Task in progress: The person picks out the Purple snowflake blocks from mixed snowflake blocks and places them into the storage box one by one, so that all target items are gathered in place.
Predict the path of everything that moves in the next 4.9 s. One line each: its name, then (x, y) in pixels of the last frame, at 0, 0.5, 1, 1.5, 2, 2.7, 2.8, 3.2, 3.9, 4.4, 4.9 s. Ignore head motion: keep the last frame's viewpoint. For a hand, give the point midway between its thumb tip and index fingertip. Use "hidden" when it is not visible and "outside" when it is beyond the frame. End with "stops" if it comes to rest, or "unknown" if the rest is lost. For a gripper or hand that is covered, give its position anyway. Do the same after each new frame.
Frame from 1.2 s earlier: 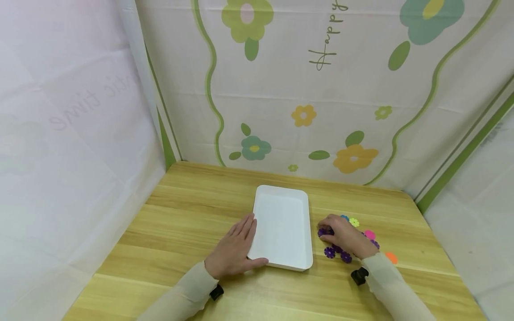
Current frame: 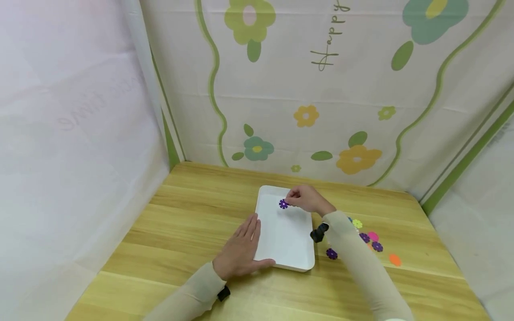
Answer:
purple snowflake block: (284, 203) (268, 200) stops
purple snowflake block: (332, 254) (332, 254) (332, 254) (332, 254) (332, 254) (332, 254) (332, 254) (331, 252) (321, 224) (284, 210) (268, 208)
right hand: (286, 203) (271, 199) (271, 199) (287, 201) (319, 224) (332, 253) (331, 254) (329, 255) (326, 225) (290, 210) (272, 208)

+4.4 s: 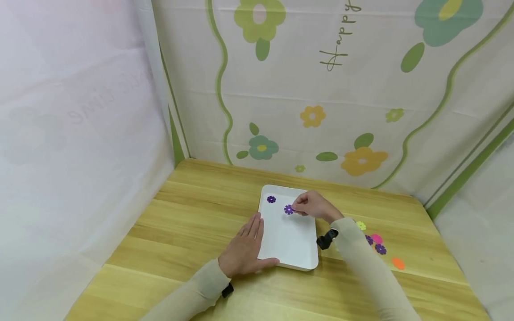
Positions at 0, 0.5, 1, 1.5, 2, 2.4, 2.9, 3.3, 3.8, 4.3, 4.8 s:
purple snowflake block: (288, 210) (272, 207) stops
purple snowflake block: (352, 260) (352, 260) (352, 260) (352, 260) (352, 260) (352, 260) (353, 259) (345, 255) (317, 238) (282, 223) (269, 220)
right hand: (294, 210) (276, 207) (275, 210) (300, 218) (342, 255) (348, 262) (352, 266) (351, 256) (323, 238) (287, 223) (273, 220)

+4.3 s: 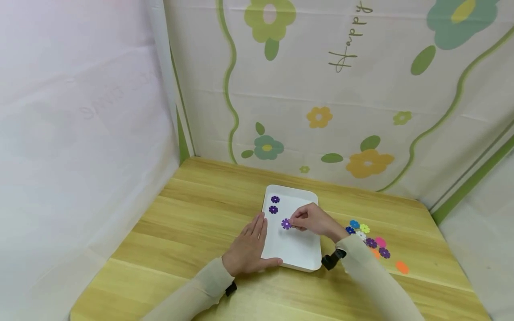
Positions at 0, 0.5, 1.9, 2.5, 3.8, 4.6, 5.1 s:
purple snowflake block: (287, 224) (273, 220) stops
purple snowflake block: (342, 242) (342, 242) (342, 242) (342, 241) (328, 229) (278, 231) (272, 234)
right hand: (291, 224) (277, 221) (342, 240) (344, 245) (332, 229) (281, 230) (275, 232)

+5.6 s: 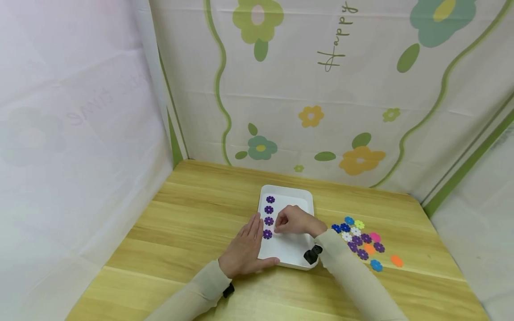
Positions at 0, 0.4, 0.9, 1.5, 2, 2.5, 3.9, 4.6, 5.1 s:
purple snowflake block: (342, 249) (342, 249) (342, 249) (342, 248) (342, 248) (333, 243) (267, 247) stops
right hand: (276, 232) (310, 231) (342, 251) (342, 252) (342, 252) (337, 244) (269, 246) (273, 247) (310, 241)

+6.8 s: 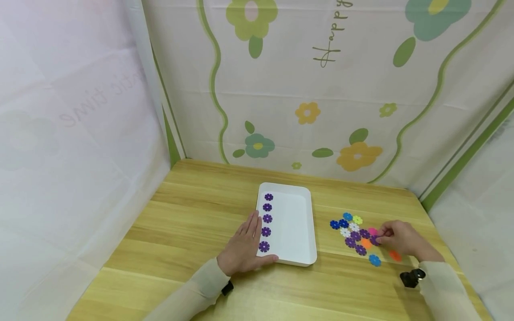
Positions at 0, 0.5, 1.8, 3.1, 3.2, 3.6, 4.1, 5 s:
purple snowflake block: (375, 240) (340, 217) (293, 198) stops
purple snowflake block: (365, 234) (365, 234) (365, 234) (365, 234) (365, 234) (365, 234) (364, 232) (331, 212)
right hand: (381, 243) (345, 217) (295, 198) (357, 236) (362, 238) (364, 239) (365, 238) (334, 211)

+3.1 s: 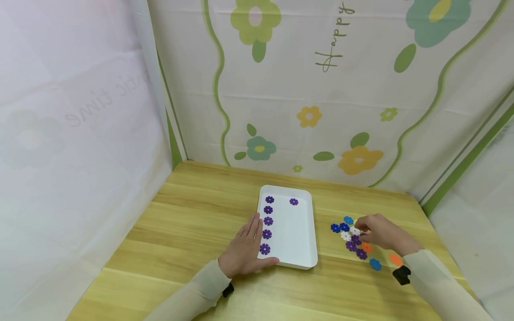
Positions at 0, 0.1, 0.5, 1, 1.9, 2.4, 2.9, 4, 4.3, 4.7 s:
purple snowflake block: (365, 237) (365, 237) (365, 237) (365, 235) (332, 215) (300, 206) (295, 210) stops
right hand: (358, 238) (362, 241) (365, 242) (365, 241) (335, 214) (301, 206) (297, 209) (328, 221) (352, 237) (359, 246)

